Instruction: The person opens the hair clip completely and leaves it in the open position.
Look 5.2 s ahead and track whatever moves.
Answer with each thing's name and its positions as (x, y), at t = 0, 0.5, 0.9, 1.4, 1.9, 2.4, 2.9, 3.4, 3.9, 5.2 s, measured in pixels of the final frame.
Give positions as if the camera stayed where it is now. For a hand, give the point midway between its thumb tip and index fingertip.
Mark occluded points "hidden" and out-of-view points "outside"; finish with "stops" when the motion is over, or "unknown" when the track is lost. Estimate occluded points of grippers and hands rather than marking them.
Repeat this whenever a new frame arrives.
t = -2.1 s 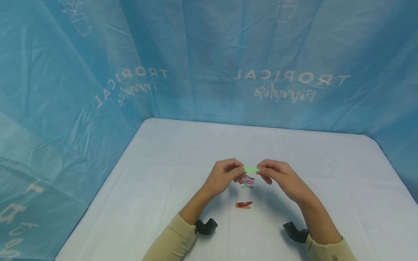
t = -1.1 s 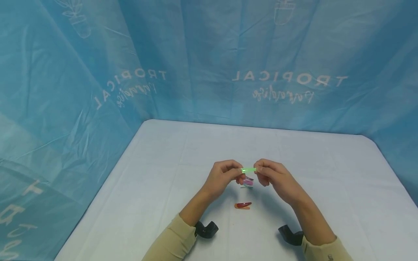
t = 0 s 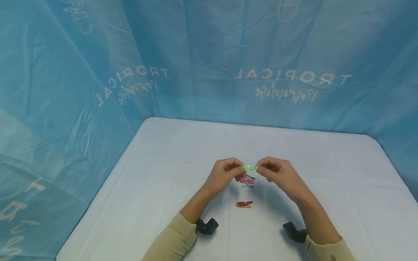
right hand: (258, 169) (257, 171) (258, 171) (260, 169) (261, 169) (263, 171) (263, 174) (262, 176) (260, 177) (257, 200)

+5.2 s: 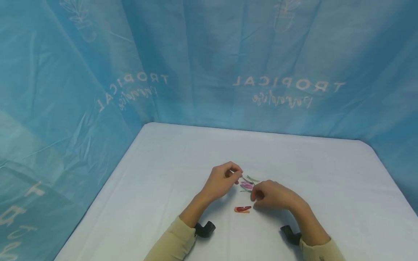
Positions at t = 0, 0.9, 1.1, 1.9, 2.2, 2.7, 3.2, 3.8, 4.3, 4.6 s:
red hair clip: (244, 208) (244, 208) (244, 207) (245, 197) (246, 194) (249, 184) (249, 182) (249, 181) stops
left hand: (242, 173) (242, 173) (243, 173) (242, 173) (242, 171) (244, 173) (245, 179) (245, 181) (241, 179) (241, 179)
right hand: (255, 204) (252, 207) (252, 207) (253, 200) (254, 196) (257, 189) (257, 186) (257, 186) (255, 179) (255, 180)

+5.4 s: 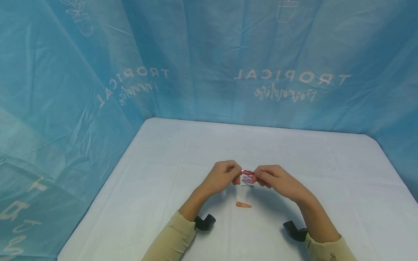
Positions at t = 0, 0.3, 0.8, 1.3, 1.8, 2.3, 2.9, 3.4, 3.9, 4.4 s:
red hair clip: (248, 173) (249, 170) (248, 168) (248, 167) (249, 165) (247, 164) (249, 165) (250, 166) (254, 164) (259, 167)
right hand: (257, 178) (258, 176) (258, 174) (257, 173) (257, 172) (256, 169) (257, 168) (258, 167) (262, 167) (267, 169)

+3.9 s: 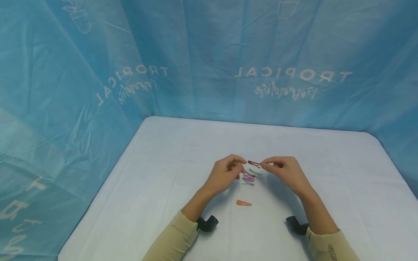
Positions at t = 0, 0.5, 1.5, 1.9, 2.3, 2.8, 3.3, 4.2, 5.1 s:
right hand: (262, 166) (267, 167) (268, 172) (268, 172) (264, 172) (260, 182) (258, 190) (252, 202) (253, 204)

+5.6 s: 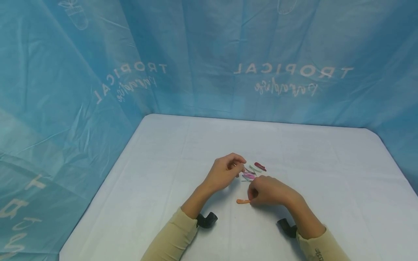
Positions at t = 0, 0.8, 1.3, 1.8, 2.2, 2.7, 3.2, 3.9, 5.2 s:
orange hair clip: (244, 202) (245, 199) (247, 195) (250, 189) (252, 187) (253, 184) (252, 180) (252, 177) (249, 172)
left hand: (244, 164) (245, 164) (244, 164) (244, 165) (245, 169) (245, 172) (248, 176) (246, 177) (242, 172)
right hand: (252, 202) (254, 199) (257, 195) (261, 192) (263, 189) (263, 187) (263, 184) (261, 181) (258, 176)

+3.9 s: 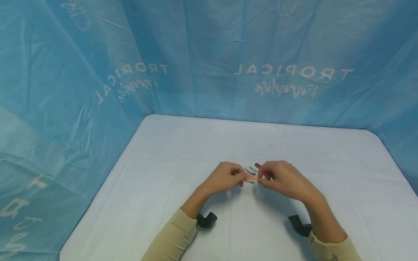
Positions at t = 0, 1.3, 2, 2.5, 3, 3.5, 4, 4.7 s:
orange hair clip: (252, 178) (250, 172) (249, 171) (249, 170) stops
left hand: (247, 178) (242, 172) (242, 171) (243, 170) stops
right hand: (261, 182) (258, 176) (258, 174) (258, 172) stops

